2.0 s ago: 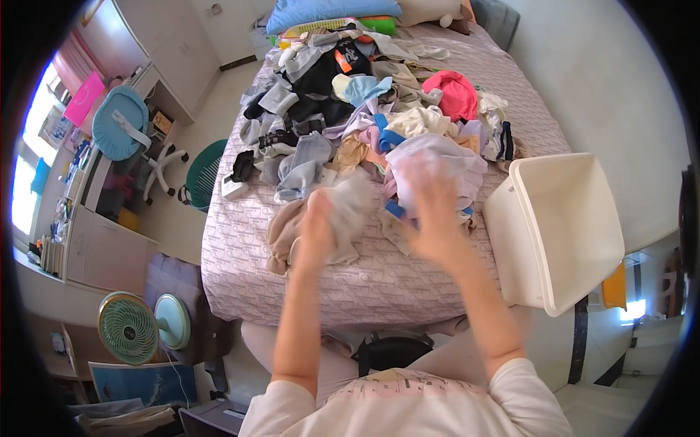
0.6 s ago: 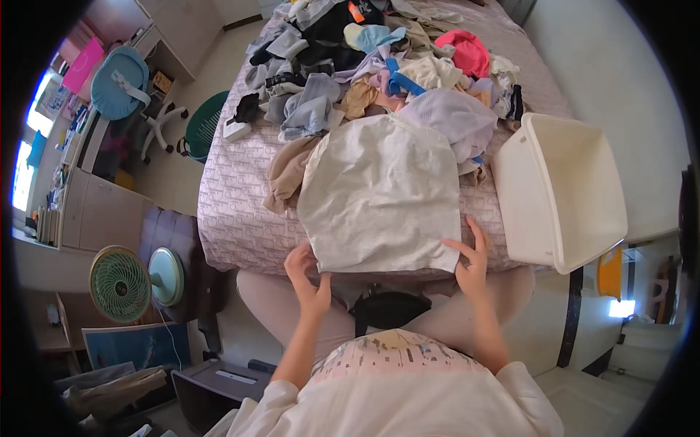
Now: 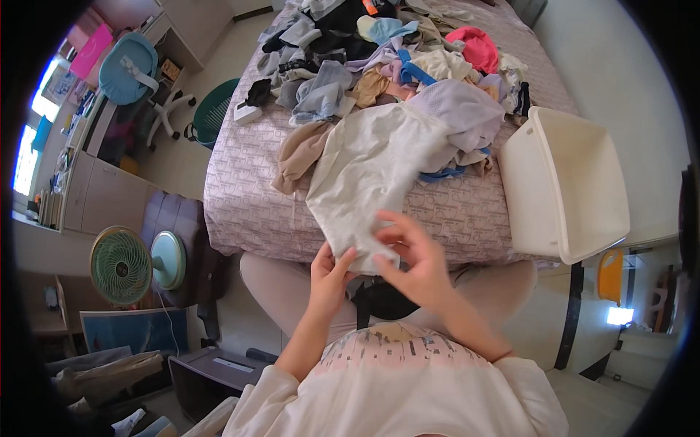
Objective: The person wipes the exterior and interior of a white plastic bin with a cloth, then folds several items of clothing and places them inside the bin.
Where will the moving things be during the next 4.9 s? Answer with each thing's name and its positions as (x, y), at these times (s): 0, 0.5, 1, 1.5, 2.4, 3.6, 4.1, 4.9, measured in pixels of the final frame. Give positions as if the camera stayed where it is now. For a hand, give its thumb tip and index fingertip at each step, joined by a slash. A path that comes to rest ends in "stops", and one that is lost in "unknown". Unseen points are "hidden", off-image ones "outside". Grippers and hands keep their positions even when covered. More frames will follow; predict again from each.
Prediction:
light grey underwear: (370, 180) (354, 188) (354, 179) (373, 199) (393, 254) (367, 156) stops
left hand: (348, 249)/(348, 235) (342, 251)/(344, 235) (352, 252)/(343, 224) (318, 219)/(321, 208) (335, 259)/(325, 233) (342, 236)/(357, 225) (349, 222)/(343, 218) (352, 217)/(345, 210)
right hand: (381, 259)/(386, 213) (374, 269)/(366, 247) (395, 244)/(387, 212) (407, 246)/(421, 211) (452, 241)/(455, 236) (415, 223)/(409, 214) (403, 214)/(408, 208) (400, 214)/(399, 208)

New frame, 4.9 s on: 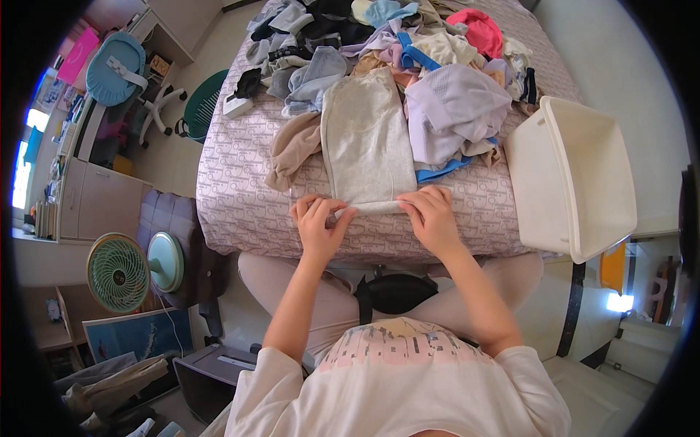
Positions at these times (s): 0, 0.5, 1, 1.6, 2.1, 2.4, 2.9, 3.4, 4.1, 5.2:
light grey underwear: (367, 147) (369, 146) (366, 154) (371, 171) (370, 181) (370, 185) (372, 189) (375, 201) (374, 207) (547, 189)
left hand: (353, 211)/(346, 204) (353, 214)/(349, 202) (349, 209)/(338, 199) (359, 231)/(354, 214) (351, 210)/(343, 205) (357, 230)/(361, 216) (354, 201)/(343, 194) (362, 230)/(351, 210) (361, 204)/(357, 188) (544, 162)/(559, 165)
right hand: (404, 208)/(403, 201) (409, 211)/(403, 198) (405, 206)/(406, 194) (406, 216)/(406, 206) (397, 217)/(401, 204) (393, 218)/(402, 200) (392, 211)/(401, 195) (395, 224)/(400, 205) (399, 219)/(402, 211) (553, 190)/(555, 176)

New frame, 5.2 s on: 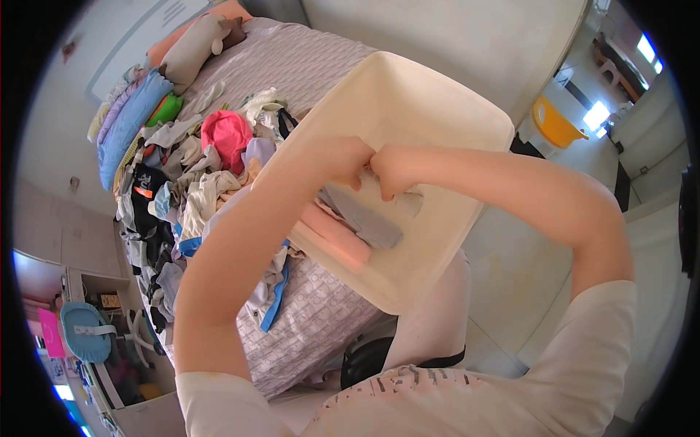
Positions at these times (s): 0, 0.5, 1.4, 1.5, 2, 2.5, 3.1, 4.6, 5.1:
light grey underwear: (385, 200) (375, 210) (332, 240) (332, 240) hidden hidden hidden hidden hidden
lavender underwear: (227, 204) (227, 204) (227, 204) (230, 259) (224, 342) (154, 352) (252, 351) (231, 414) (227, 410)
left hand: (354, 187)/(376, 165) (344, 184)/(354, 184) (280, 323)/(256, 308) (287, 319)/(261, 303) (246, 337)/(222, 317) (161, 389)/(150, 372) (270, 392)/(267, 384) (235, 395)/(199, 383) (238, 396)/(220, 398)
right hand: (387, 199)/(383, 178) (369, 214)/(371, 194) (258, 318)/(236, 300) (252, 269)/(237, 257) (212, 328)/(210, 322) (144, 290)/(144, 280) (331, 321)/(324, 319) (243, 395)/(215, 366) (257, 395)/(233, 387)

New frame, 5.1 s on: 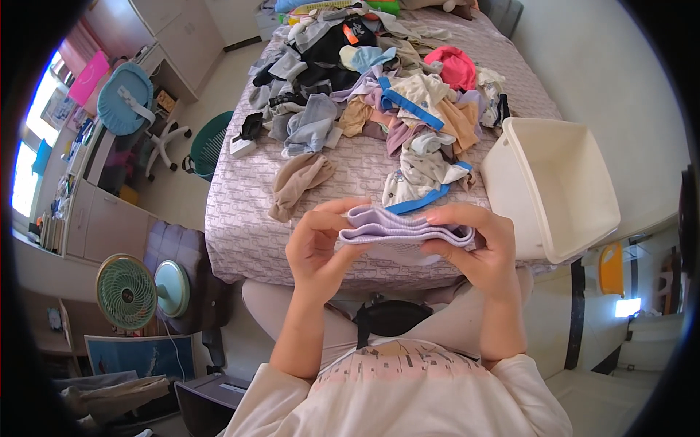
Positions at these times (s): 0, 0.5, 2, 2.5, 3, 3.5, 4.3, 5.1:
lavender underwear: (402, 234) (380, 213) (354, 193) (359, 199) (360, 200) stops
left hand: (369, 239)/(343, 226) (353, 178)/(351, 160) (352, 251)/(359, 245) (351, 242)/(346, 234) (349, 243)/(349, 234) (350, 234)/(343, 229) (360, 246)/(348, 230) (348, 226)/(342, 211)
right hand: (423, 246)/(431, 216) (404, 173)/(406, 144) (391, 238)/(387, 228) (390, 235)/(390, 228) (396, 237)/(388, 224) (391, 237)/(389, 227) (391, 236)/(388, 226) (381, 222)/(383, 207)

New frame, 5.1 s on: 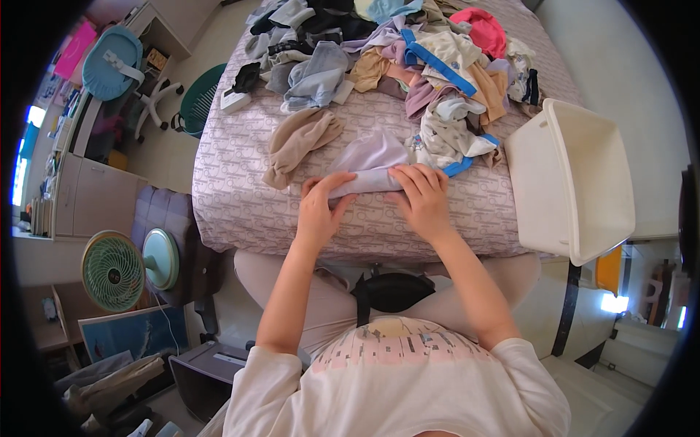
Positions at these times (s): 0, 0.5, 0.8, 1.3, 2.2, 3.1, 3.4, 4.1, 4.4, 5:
lavender underwear: (369, 173) (366, 173) (364, 171) (361, 180) (364, 179) (620, 167) (561, 181) stops
white printed boxer briefs with blue waistband: (450, 143) (450, 143) (450, 143) (450, 143) (450, 143) (450, 143) (450, 143) (450, 143) (450, 143) (439, 154)
left hand: (354, 195)/(349, 178) (351, 166)/(335, 150) (355, 187)/(342, 166) (330, 196)/(322, 168) (341, 174)/(328, 143) (591, 148)/(613, 138) (558, 166)/(569, 164) (565, 139)/(579, 143) (508, 117)/(520, 112) (419, 200)/(406, 159)
right hand: (392, 192)/(395, 176) (391, 193)/(392, 177) (390, 181)/(390, 164) (397, 197)/(393, 177) (382, 178)/(390, 155) (600, 183)/(605, 169) (556, 193)/(559, 178) (552, 169)/(559, 164) (605, 164)/(600, 154) (453, 114)/(461, 104)

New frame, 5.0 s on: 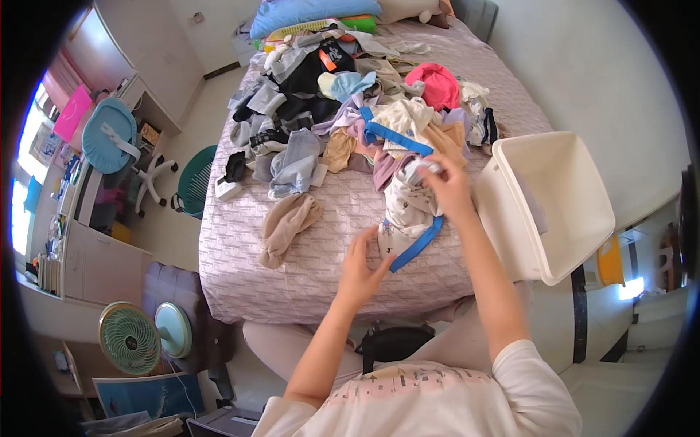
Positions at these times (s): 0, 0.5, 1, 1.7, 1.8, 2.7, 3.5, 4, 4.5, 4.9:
white printed boxer briefs with blue waistband: (412, 215) (401, 222) (384, 236) (385, 228) (374, 219) (367, 204) (380, 252) (384, 317) (382, 292) (392, 298)
left hand: (400, 260)/(383, 226) (378, 245)/(380, 236) (297, 225)/(299, 220) (271, 188)/(292, 187) (287, 192)/(308, 189) (286, 255)/(295, 241) (340, 307)/(344, 298) (371, 294)/(364, 287) (373, 285)/(366, 276) (370, 306)/(377, 290)
right hand: (419, 176)/(425, 165) (420, 252)/(409, 227) (435, 194)/(422, 185) (443, 146)/(433, 149) (436, 158)/(428, 162) (471, 217)/(465, 201) (446, 258)/(448, 246) (397, 297)/(397, 227) (390, 310)/(394, 231) (407, 301)/(402, 264)

